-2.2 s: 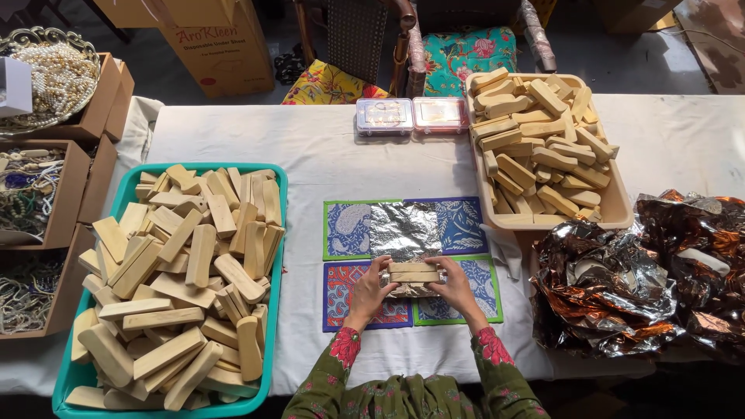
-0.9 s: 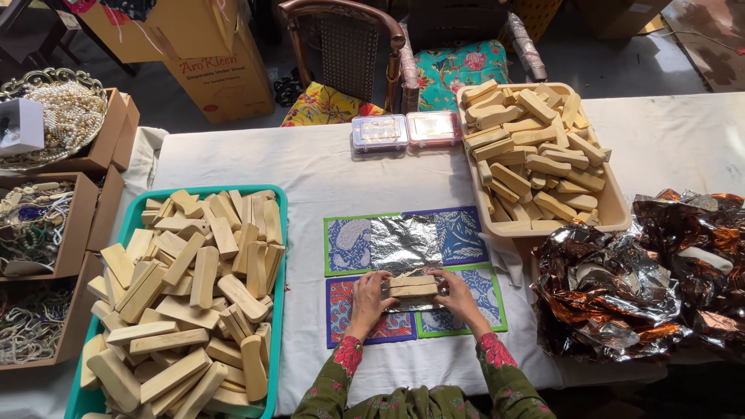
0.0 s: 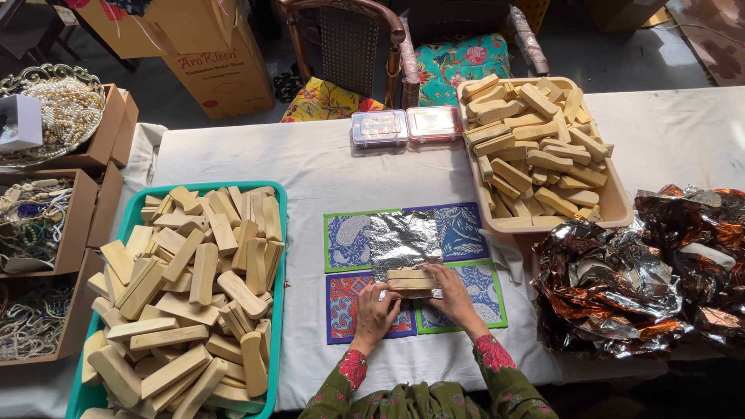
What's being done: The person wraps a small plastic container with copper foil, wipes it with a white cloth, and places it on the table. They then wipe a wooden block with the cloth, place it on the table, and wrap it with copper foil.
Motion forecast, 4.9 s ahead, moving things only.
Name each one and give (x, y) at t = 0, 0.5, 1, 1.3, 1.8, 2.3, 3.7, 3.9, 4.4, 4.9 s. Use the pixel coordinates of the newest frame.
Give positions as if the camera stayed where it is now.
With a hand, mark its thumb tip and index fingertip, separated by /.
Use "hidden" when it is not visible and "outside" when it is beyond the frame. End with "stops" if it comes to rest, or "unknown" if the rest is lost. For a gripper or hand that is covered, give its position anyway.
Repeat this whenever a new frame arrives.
copper and silver foil sheet: (405, 247) (406, 248) (413, 261) (410, 267) stops
left hand: (400, 303)/(396, 293) (399, 305)/(402, 279) (402, 295)/(401, 286) (402, 290)/(402, 286) (403, 289)/(398, 280) (411, 300)/(409, 284) (406, 307)/(406, 280) (403, 304)/(406, 277) (401, 301)/(403, 272) (402, 300)/(402, 268)
right hand: (429, 301)/(425, 265) (428, 295)/(423, 270) (430, 297)/(428, 281) (431, 290)/(429, 283) (430, 285)/(429, 282) (438, 278)/(436, 266) (426, 305)/(418, 278) (426, 300)/(417, 276) (423, 297)/(414, 269) (425, 296)/(416, 266)

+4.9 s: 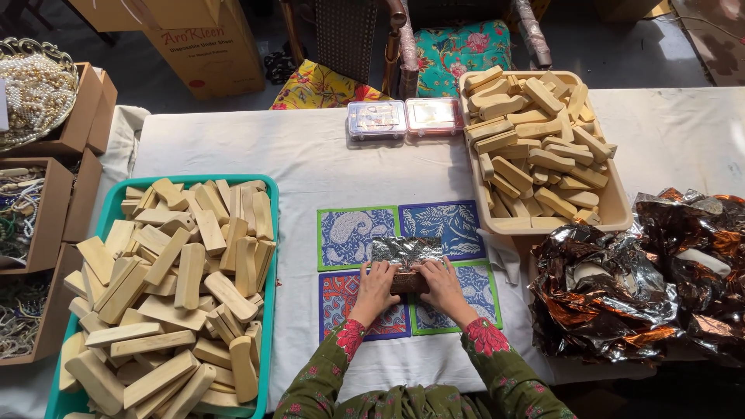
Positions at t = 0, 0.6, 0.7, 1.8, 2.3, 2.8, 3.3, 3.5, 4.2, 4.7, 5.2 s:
copper and silver foil sheet: (407, 264) (400, 285) (402, 286) (412, 276) (409, 283) (409, 285) (407, 286) (407, 288) (406, 276) (411, 274) (414, 272)
left hand: (398, 297)/(399, 266) (391, 274)/(377, 257) (392, 276)/(381, 265) (401, 280)/(404, 257) (389, 276)/(404, 260) (388, 279)/(403, 272) (388, 305)/(397, 289) (383, 304)/(396, 290) (394, 292)/(396, 268) (392, 285)/(395, 270) (393, 285)/(396, 271)
right hand: (422, 294)/(414, 264) (428, 294)/(415, 278) (427, 293)/(414, 279) (415, 299)/(421, 253) (427, 282)/(420, 269) (423, 288)/(422, 280) (426, 292)/(422, 283) (428, 294)/(422, 285) (420, 272)/(419, 268) (430, 272)/(435, 268) (436, 255)/(448, 248)

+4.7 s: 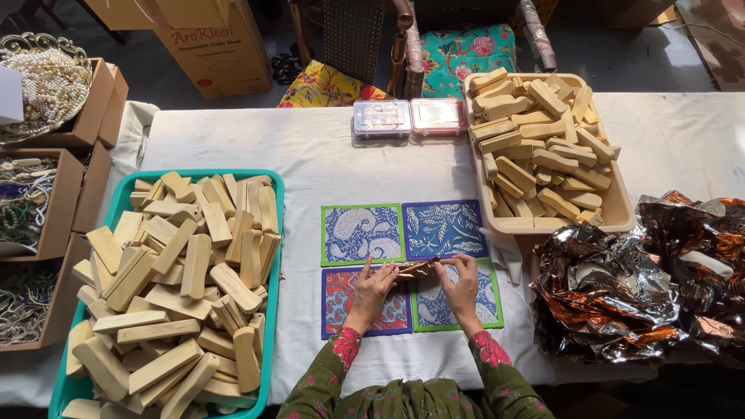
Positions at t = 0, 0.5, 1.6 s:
right hand: (432, 269)/(437, 265) (439, 253)/(451, 247) (453, 263)/(447, 253)

